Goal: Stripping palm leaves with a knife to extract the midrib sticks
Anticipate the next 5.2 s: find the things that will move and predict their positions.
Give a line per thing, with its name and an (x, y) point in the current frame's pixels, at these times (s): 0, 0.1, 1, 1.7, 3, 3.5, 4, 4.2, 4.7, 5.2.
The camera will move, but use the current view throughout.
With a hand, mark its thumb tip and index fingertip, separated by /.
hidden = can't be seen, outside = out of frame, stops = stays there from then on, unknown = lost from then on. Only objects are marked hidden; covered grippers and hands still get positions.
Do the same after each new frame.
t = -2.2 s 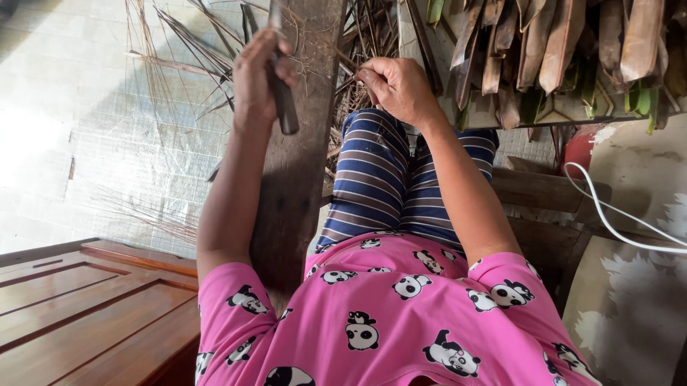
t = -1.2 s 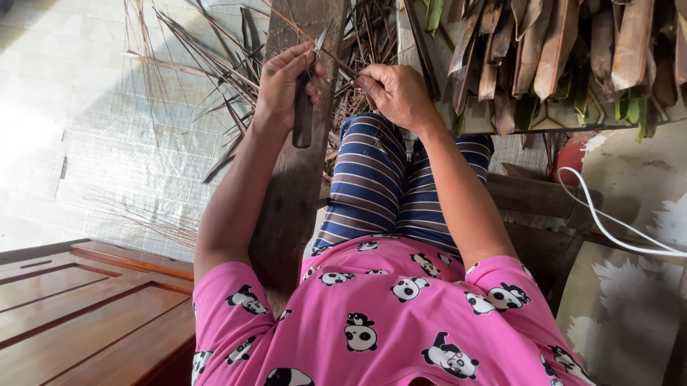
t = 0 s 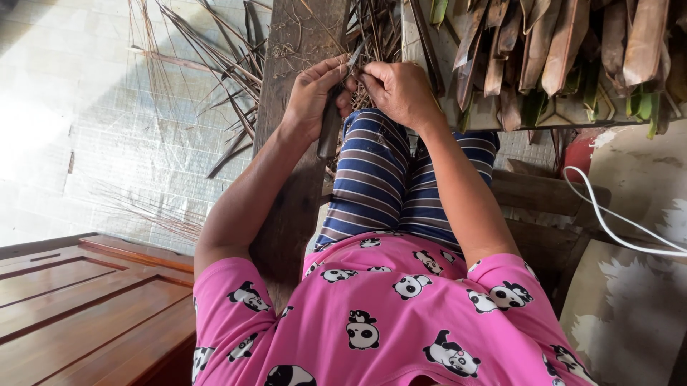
small dark-handled knife: (337, 99) (338, 101) (316, 88) (331, 103) (329, 102) (311, 89) (313, 89) (329, 100) (297, 80) (321, 98)
thin palm midrib stick: (322, 29) (326, 29) (313, 30) (310, 34) (322, 34) (311, 30) (320, 31) (321, 32) (308, 33) (319, 31)
left hand: (341, 66)/(349, 59) (345, 69)/(351, 67) (317, 53)/(325, 42) (341, 73)/(347, 66) (340, 71)/(348, 65) (315, 53)/(325, 48) (316, 56)/(327, 45) (341, 72)/(348, 64) (299, 46)/(299, 47) (329, 65)/(337, 65)

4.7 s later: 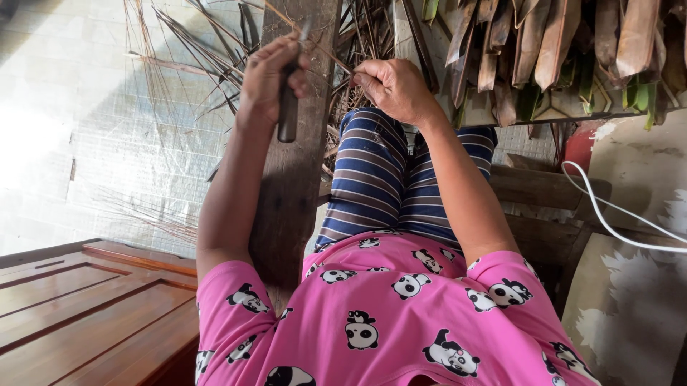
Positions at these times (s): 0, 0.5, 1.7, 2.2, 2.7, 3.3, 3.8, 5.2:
small dark-handled knife: (291, 79) (315, 97) (329, 100) (293, 78) (264, 71) (328, 102) (266, 72) (297, 85)
left hand: (292, 45)/(292, 46) (322, 64)/(330, 63) (336, 69)/(343, 61) (292, 44)/(295, 38) (253, 34)/(259, 34) (339, 73)/(344, 65) (253, 34)/(258, 16) (297, 46)/(306, 36)
right hand: (354, 79)/(352, 85) (355, 75)/(352, 80) (357, 73)/(351, 64) (353, 75)/(349, 65) (353, 77)/(347, 67) (356, 75)/(355, 67) stops

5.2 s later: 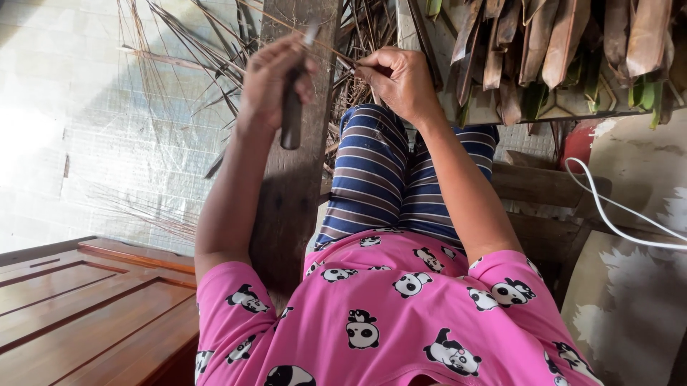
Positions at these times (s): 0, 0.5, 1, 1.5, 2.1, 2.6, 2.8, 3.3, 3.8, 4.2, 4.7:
small dark-handled knife: (295, 84) (250, 66) (303, 83) (289, 72) (335, 98) (305, 80) (260, 67) (333, 101) (320, 91) (296, 86) (317, 90)
thin palm midrib stick: (304, 35) (296, 45) (299, 36) (297, 38) (308, 37) (306, 30) (302, 36) (309, 28) (320, 28) (306, 29) (305, 31)
left hand: (295, 44)/(304, 34) (232, 28)/(236, 18) (300, 50)/(309, 41) (285, 41)/(290, 25) (341, 65)/(344, 65) (302, 43)/(308, 41) (244, 30)/(255, 19) (343, 70)/(350, 60) (324, 53)/(329, 51) (294, 48)/(302, 30) (318, 55)/(329, 44)
right hand: (355, 72)/(354, 67) (353, 79)/(350, 73) (352, 75)/(352, 71) (351, 73)/(350, 71) (361, 69)/(358, 77) (357, 66)/(357, 73) (358, 69)/(357, 75) (362, 67)/(366, 81) (361, 68)/(366, 83) (361, 68)/(366, 84) (363, 68)/(361, 76)

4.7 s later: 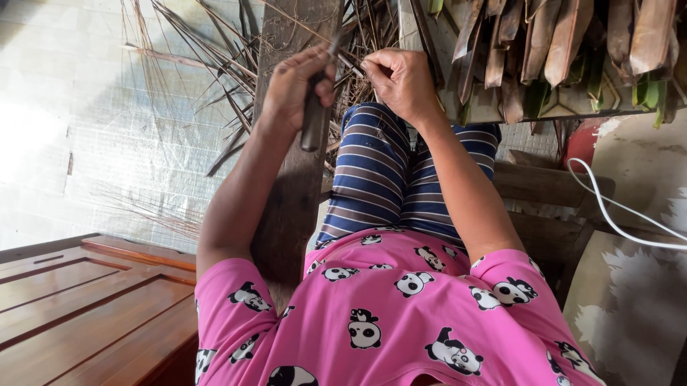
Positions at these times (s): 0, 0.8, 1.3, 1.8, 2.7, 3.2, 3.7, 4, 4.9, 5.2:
small dark-handled knife: (318, 88) (323, 92) (288, 76) (325, 95) (326, 90) (296, 77) (322, 88) (267, 63) (286, 69) (315, 88)
left hand: (319, 53)/(330, 42) (327, 60)/(336, 54) (282, 38)/(284, 18) (336, 61)/(344, 55) (333, 57)/(339, 55) (293, 42)/(297, 43) (327, 54)/(336, 50) (256, 25)/(262, 8) (278, 29)/(286, 11) (318, 53)/(326, 42)

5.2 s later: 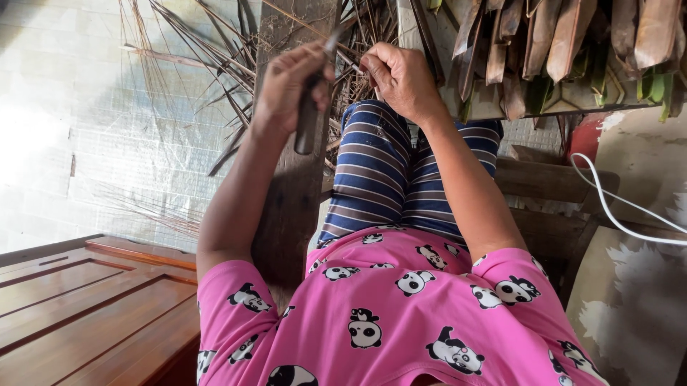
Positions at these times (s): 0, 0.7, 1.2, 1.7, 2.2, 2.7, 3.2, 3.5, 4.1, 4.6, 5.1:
small dark-handled knife: (315, 88) (273, 66) (331, 94) (293, 71) (301, 72) (271, 63) (250, 52) (214, 21) (129, 12) (197, 45) (220, 7)
thin palm midrib stick: (306, 26) (305, 25) (313, 24) (309, 22) (314, 26) (326, 69) (377, 132) (384, 142) (428, 129) (425, 136) (427, 139)
left hand: (317, 53)/(325, 41) (255, 27)/(262, 6) (342, 60)/(354, 47) (285, 29)/(297, 11) (298, 35)/(308, 18) (264, 29)/(272, 12) (243, 20)/(250, 7) outside outside/(185, 6) (252, 31)/(252, 34) outside
right hand: (360, 61)/(363, 72) (363, 59)/(364, 73) (366, 53)/(374, 79) (365, 55)/(370, 79) (369, 64)/(375, 85) (409, 151)/(410, 164) (511, 256)/(509, 273) (541, 310)/(546, 327) (527, 353)/(525, 359) (502, 336)/(499, 343) (503, 297)/(500, 303)

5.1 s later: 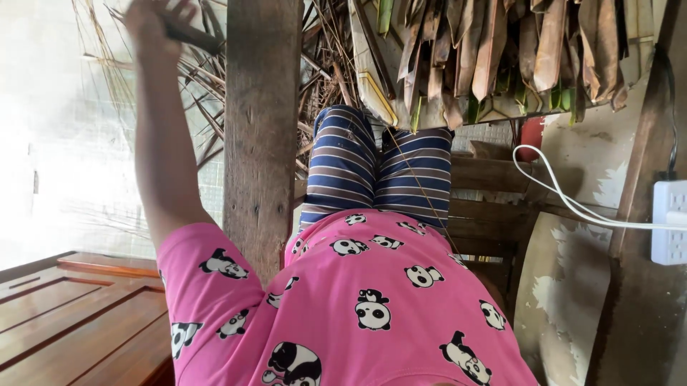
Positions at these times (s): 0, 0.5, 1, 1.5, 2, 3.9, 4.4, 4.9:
small dark-handled knife: (180, 30) (289, 158) (356, 192) (349, 189) (322, 161) (342, 148) (357, 158) (318, 163)
thin palm midrib stick: (395, 145) (382, 128) (383, 126) (370, 135) (321, 104) (419, 87) (526, 111) (470, 97)
left hand: outside (313, 131)/(317, 133) (382, 178)/(379, 192) (372, 171)/(374, 173) (330, 137)/(329, 139) (368, 141)/(369, 141) (384, 167)/(392, 167) (345, 146)/(360, 140)
right hand: (477, 289)/(476, 295) (459, 241)/(461, 254) (443, 227)/(447, 245) (380, 208)/(385, 226) (370, 209)/(372, 217) unknown

